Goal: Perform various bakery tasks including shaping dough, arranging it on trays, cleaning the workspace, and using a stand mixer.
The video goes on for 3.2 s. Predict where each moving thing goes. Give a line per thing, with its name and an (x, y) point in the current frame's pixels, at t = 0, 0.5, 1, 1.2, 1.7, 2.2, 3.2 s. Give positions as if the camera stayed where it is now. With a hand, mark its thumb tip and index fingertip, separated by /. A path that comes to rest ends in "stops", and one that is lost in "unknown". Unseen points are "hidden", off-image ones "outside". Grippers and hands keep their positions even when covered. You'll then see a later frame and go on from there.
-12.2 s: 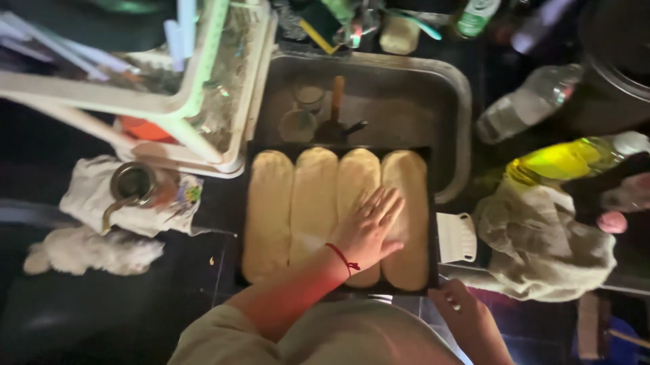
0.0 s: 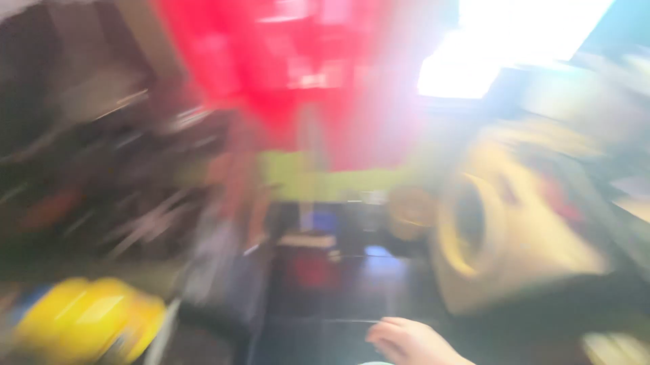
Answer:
frayed grey-beige cleaning cloth: hidden (497, 313) (602, 363) outside outside outside outside
right hand: (376, 343)/(372, 341) (515, 325)/(507, 304) outside outside outside outside outside

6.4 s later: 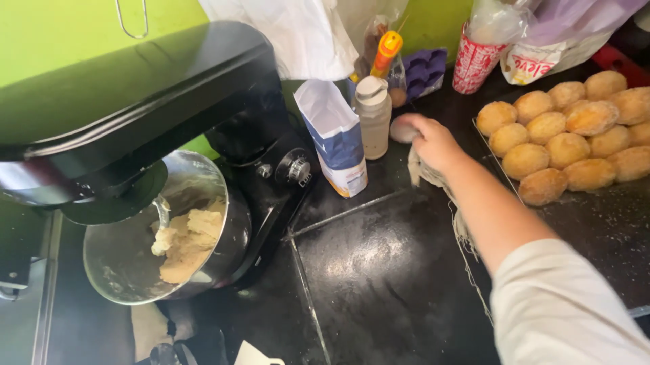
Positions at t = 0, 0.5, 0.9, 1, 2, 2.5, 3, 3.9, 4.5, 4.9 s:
frayed grey-beige cleaning cloth: (421, 157) (407, 188) (417, 236) (410, 279) (421, 230) (421, 237) (401, 160) (400, 217) (371, 261) (303, 283)
right hand: (415, 137)/(399, 118) (408, 178)/(389, 165) (400, 219)/(377, 221) (373, 274)/(361, 265) (406, 213)/(395, 191) (405, 213)/(396, 204) (395, 138)/(391, 126) (386, 214)/(377, 195) (360, 254)/(345, 234) (286, 283)/(286, 295)

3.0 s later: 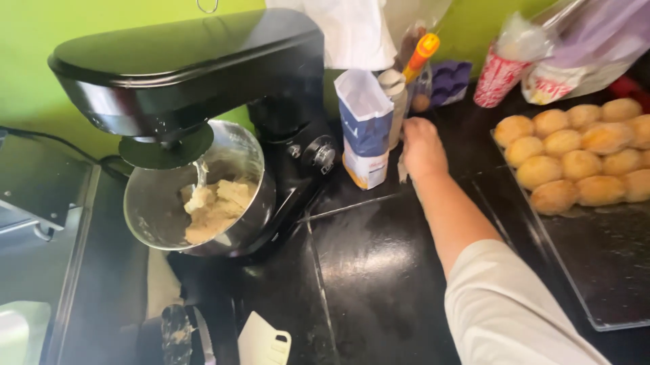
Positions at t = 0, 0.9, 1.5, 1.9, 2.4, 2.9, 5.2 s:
frayed grey-beige cleaning cloth: (408, 154) (403, 202) (372, 239) (307, 247) (291, 269) (328, 265) (447, 206)
left hand: (275, 360)/(265, 345) outside stops
right hand: (405, 132)/(403, 121) (390, 199)/(384, 180) (362, 231)/(350, 212) (292, 246)/(292, 256) (299, 269)/(271, 273) (343, 266)/(310, 266) (442, 179)/(448, 167)

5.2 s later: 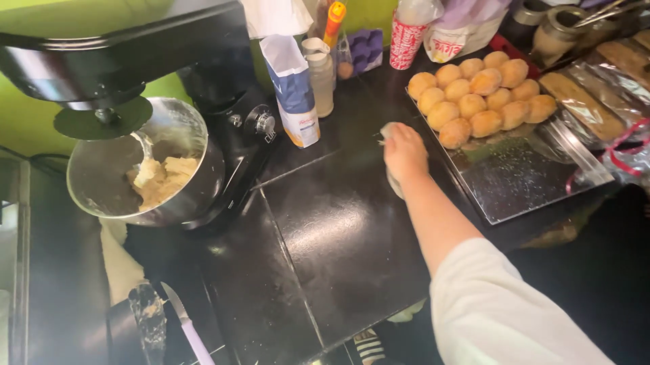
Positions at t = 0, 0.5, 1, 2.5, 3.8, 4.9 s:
frayed grey-beige cleaning cloth: (394, 160) (325, 231) (364, 213) (279, 323) (402, 278) (378, 260)
right hand: (386, 137)/(390, 126) (317, 231)/(306, 225) (361, 217)/(351, 198) (267, 344)/outside (352, 297)/(358, 280) (529, 246)/(529, 253)

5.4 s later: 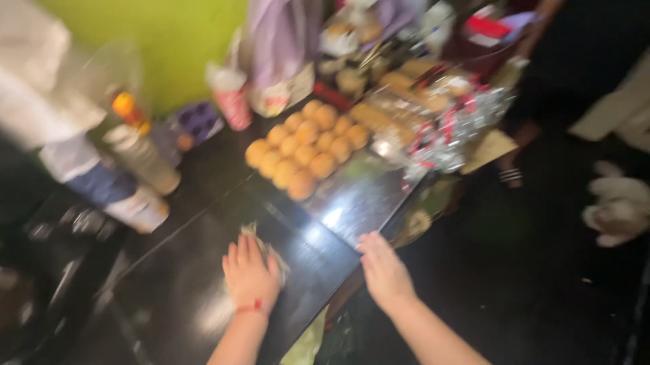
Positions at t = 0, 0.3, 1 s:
frayed grey-beige cleaning cloth: (260, 262) (299, 292) outside
left hand: (272, 257)/(249, 236) (320, 300)/(291, 267) outside

